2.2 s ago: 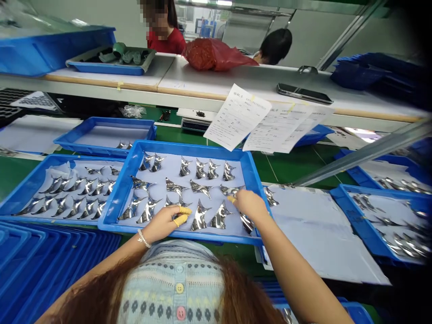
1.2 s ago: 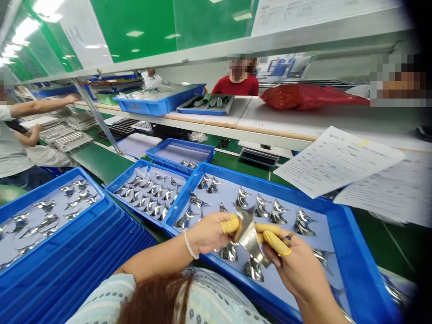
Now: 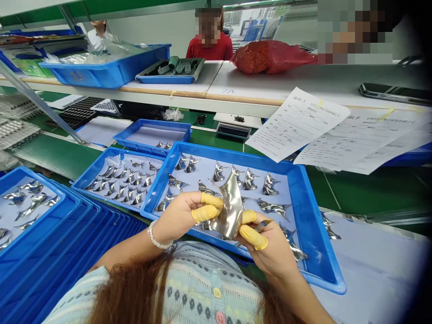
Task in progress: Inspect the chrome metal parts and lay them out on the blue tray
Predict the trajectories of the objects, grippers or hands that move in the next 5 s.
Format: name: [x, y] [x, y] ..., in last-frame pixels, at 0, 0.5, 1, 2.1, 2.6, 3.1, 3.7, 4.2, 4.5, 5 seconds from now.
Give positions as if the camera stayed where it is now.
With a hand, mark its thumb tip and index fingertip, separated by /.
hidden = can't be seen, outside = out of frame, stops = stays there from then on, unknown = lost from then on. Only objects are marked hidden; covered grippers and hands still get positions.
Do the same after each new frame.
curved chrome metal part: [230, 205] [227, 214] [237, 220] [225, 209] [236, 225] [271, 235] [276, 237] stops
curved chrome metal part: [231, 230] [231, 230] [231, 230] [231, 230] [231, 230] [231, 230] [234, 218] [233, 211] [230, 213] [227, 208]
left hand: [221, 210]/[223, 210] [220, 221]/[217, 224] [225, 229]/[224, 232] [221, 214]/[227, 205] [228, 217]/[225, 224] [218, 215]/[221, 212] [221, 216]/[223, 213] [227, 209]/[227, 214] [223, 207]/[222, 214] [219, 203]/[212, 219]
right hand: [238, 228]/[233, 229] [227, 237]/[225, 242] [227, 237]/[220, 234] [238, 228]/[233, 234] [240, 216]/[236, 207] [273, 222]/[272, 224] [238, 207]/[238, 210] [241, 203]/[233, 203] [259, 224]/[240, 225] [243, 225]/[238, 233]

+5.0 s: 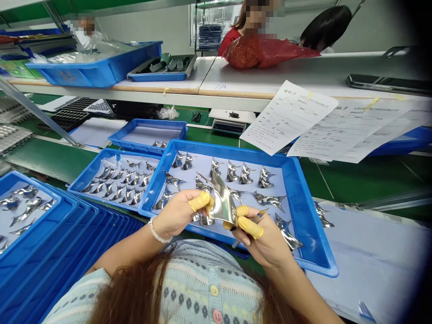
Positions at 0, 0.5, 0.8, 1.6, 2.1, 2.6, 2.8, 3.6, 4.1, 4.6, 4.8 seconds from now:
curved chrome metal part: [221, 201] [225, 204] [228, 208] [242, 218] [233, 218] [239, 220] [241, 224] hidden hidden hidden hidden
curved chrome metal part: [208, 217] [208, 217] [208, 217] [208, 217] [208, 217] [217, 213] [215, 213] [240, 213] [233, 218] [233, 227] [232, 229]
left hand: [213, 195]/[208, 212] [215, 210]/[211, 219] [213, 214]/[211, 221] [219, 211]/[220, 204] [209, 204]/[210, 205] [216, 199]/[219, 197] [220, 198]/[222, 197] [223, 221]/[226, 210] [228, 218]/[227, 219] [228, 220]/[226, 222] [227, 220]/[224, 224]
right hand: [237, 215]/[234, 225] [231, 228]/[231, 231] [228, 234]/[228, 238] [240, 229]/[242, 234] [235, 224]/[237, 224] [243, 209]/[243, 210] [233, 204]/[231, 210] [239, 223]/[238, 227] [278, 228]/[238, 211] [246, 219]/[228, 222] [244, 217]/[235, 230]

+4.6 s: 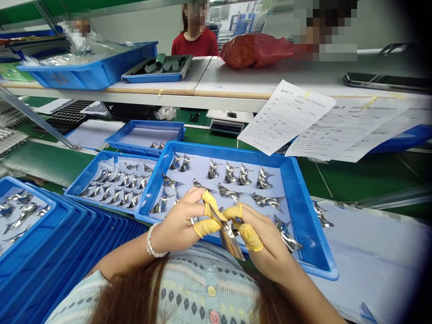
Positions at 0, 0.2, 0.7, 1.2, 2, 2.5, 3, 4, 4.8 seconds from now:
curved chrome metal part: [228, 236] [228, 238] [226, 239] [226, 240] [226, 243] [225, 245] [222, 243] [222, 251] [223, 250]
left hand: [223, 228]/[222, 228] [223, 229]/[221, 231] [223, 230]/[221, 232] [223, 230]/[223, 228] [220, 230]/[222, 230] [221, 233]/[224, 232] [221, 232]/[221, 234] [218, 239]/[222, 236] [218, 235]/[223, 235]
right hand: [242, 226]/[225, 228] [240, 224]/[232, 237] [235, 229]/[230, 238] [235, 275]/[243, 242] [231, 271]/[239, 242] [233, 267]/[243, 247] [227, 273]/[243, 255] [223, 289]/[237, 248] [227, 288]/[237, 248]

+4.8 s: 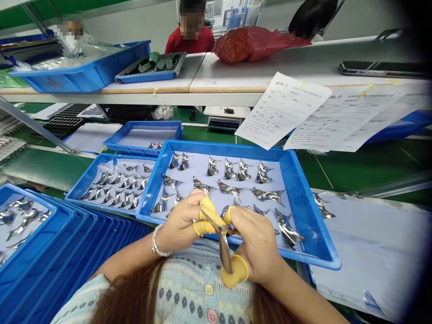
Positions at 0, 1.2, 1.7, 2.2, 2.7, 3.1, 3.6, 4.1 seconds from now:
curved chrome metal part: [223, 245] [225, 235] [204, 206] [178, 197] [176, 198] [177, 185] [202, 182] [216, 199]
left hand: [218, 230]/[223, 231] [218, 224]/[223, 224] [204, 206]/[203, 208] [176, 183]/[176, 192] [182, 167]/[188, 186] [161, 165]/[170, 176] [178, 194]/[191, 174] [203, 192]/[205, 193]
right hand: [228, 282]/[238, 242] [235, 265]/[242, 236] [254, 227]/[247, 233] [300, 232]/[289, 233] [178, 222]/[178, 224] [181, 214]/[182, 220] [213, 208]/[205, 211] [237, 212]/[237, 217]

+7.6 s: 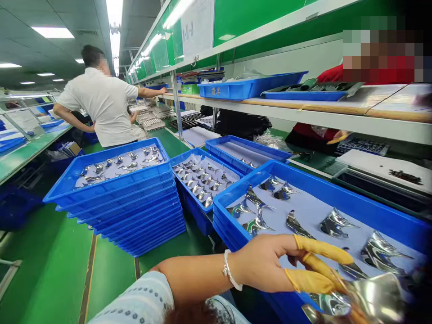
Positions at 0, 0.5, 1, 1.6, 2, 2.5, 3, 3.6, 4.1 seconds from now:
curved chrome metal part: [371, 299] [374, 292] outside hidden hidden outside outside outside [396, 250]
left hand: [338, 292]/[348, 261] [343, 314]/[340, 300] outside/[405, 275] unknown

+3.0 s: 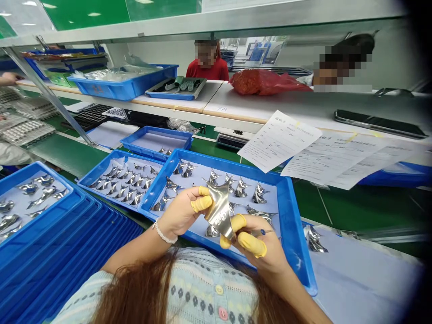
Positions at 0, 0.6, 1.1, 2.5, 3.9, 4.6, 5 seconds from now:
curved chrome metal part: [221, 211] [223, 205] [213, 200] [211, 227] [211, 227] [211, 227] hidden
curved chrome metal part: [163, 220] [163, 220] [163, 220] [163, 220] [231, 229] [220, 208] [225, 226]
left hand: [214, 199]/[209, 203] [212, 212]/[216, 201] [204, 183]/[205, 183] [195, 199]/[197, 197] [223, 230]/[223, 228] [214, 209]/[217, 212] [216, 221]/[217, 224]
right hand: [238, 237]/[227, 241] [231, 227]/[228, 234] [222, 217]/[220, 221] [226, 207]/[222, 212] [230, 254]/[228, 244] [236, 180]/[226, 175] [236, 225]/[218, 212]

